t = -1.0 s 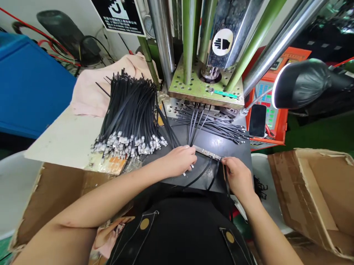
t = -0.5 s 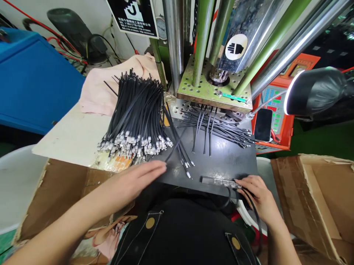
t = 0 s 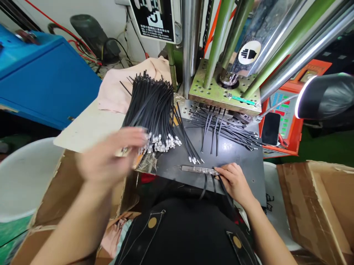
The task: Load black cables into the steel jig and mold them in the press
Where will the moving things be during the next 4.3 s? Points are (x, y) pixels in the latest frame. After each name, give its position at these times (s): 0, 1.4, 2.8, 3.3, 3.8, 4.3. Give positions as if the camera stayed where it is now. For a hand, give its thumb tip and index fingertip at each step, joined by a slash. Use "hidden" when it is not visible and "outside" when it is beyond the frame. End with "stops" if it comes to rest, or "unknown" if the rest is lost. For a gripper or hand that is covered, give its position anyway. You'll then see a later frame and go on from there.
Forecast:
steel jig bar: (216, 110) (216, 110) (219, 103) (220, 109) (257, 156) (244, 152)
set of black cables: (212, 132) (212, 132) (212, 132) (213, 136) (239, 175) (235, 170)
set of black cables: (215, 187) (207, 185) stops
left hand: (162, 156)/(169, 155) (187, 166)/(198, 156) (202, 104)/(202, 101) (210, 98)/(210, 103) (248, 143)/(248, 144) (236, 145)/(233, 148)
right hand: (219, 174)/(214, 168) (205, 154)/(203, 152) unknown

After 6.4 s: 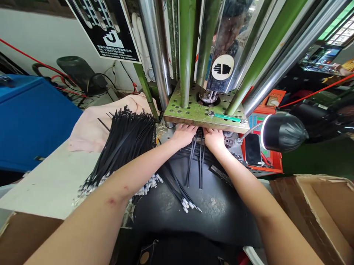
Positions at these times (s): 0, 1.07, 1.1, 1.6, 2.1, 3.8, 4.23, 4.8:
steel jig bar: (221, 174) (221, 174) (221, 174) (221, 174) (219, 229) (190, 223) (204, 228) (212, 225)
left hand: (191, 134)/(198, 128) (140, 227)/(142, 234) (140, 228)/(142, 233) (151, 229)/(148, 234) (166, 245)/(169, 232) unknown
right hand: (206, 135)/(203, 129) (236, 235)/(233, 236) (236, 234)/(233, 236) (230, 235)/(227, 230) (239, 234)/(234, 227) (213, 236)/(204, 229) (200, 204)/(194, 196) unknown

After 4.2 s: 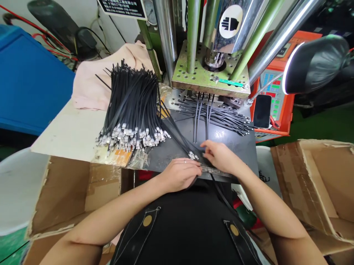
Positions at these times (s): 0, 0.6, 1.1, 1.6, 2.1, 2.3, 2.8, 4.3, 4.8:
steel jig bar: (205, 96) (205, 96) (205, 96) (205, 96) (205, 96) (205, 96) (205, 96) (207, 97) (214, 114)
steel jig bar: (209, 170) (215, 170) (199, 168) (194, 165) (201, 164) stops
set of black cables: (201, 120) (201, 120) (201, 120) (201, 120) (201, 120) (201, 120) (201, 120) (201, 120) (204, 137)
set of black cables: (220, 191) (222, 192) (215, 187) (210, 183) (203, 182) (205, 181) (203, 180) (201, 177) (201, 177)
left hand: (198, 172)/(202, 176) (200, 171)/(203, 173) (188, 154)/(189, 156) (145, 192)/(161, 177) (184, 168)/(187, 169) (190, 166)/(191, 169) (178, 163)/(180, 159) unknown

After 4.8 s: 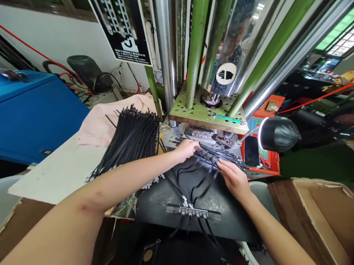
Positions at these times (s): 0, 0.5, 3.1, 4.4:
steel jig bar: (208, 155) (234, 191) (231, 189) (231, 189)
steel jig bar: (194, 212) (194, 212) (197, 134) (196, 134)
set of black cables: (198, 179) (217, 205) hidden hidden
set of black cables: (194, 228) (194, 228) (195, 163) (196, 162)
black plastic runner scrap: (209, 154) (301, 210) hidden hidden
left hand: (198, 144)/(197, 148) (223, 173)/(217, 177) (190, 132)/(194, 124) (188, 125)/(190, 120)
right hand: (224, 172)/(218, 165) (309, 205)/(304, 197) (203, 135)/(200, 131) (203, 131)/(203, 131)

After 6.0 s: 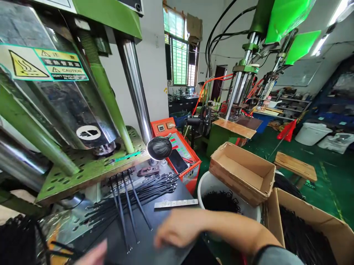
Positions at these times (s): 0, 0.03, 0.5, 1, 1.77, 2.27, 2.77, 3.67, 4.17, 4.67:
steel jig bar: (176, 203) (176, 203) (176, 203) (176, 203) outside outside outside outside stops
set of black cables: hidden hidden hidden (109, 257) (99, 258) (113, 255) outside outside stops
right hand: (169, 234)/(158, 247) (182, 249)/outside (198, 240)/(194, 240) (201, 245)/(203, 252) (169, 260)/(162, 255) (171, 219)/(166, 221) (167, 255)/(164, 263) (145, 264)/(144, 260) (166, 226)/(163, 232) unknown

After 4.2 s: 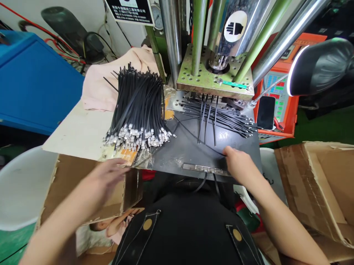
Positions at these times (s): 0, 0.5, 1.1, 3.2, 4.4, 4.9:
steel jig bar: (206, 169) (206, 169) (214, 170) (195, 158) hidden (184, 155)
set of black cables: (209, 184) (209, 184) (211, 185) (195, 165) hidden hidden

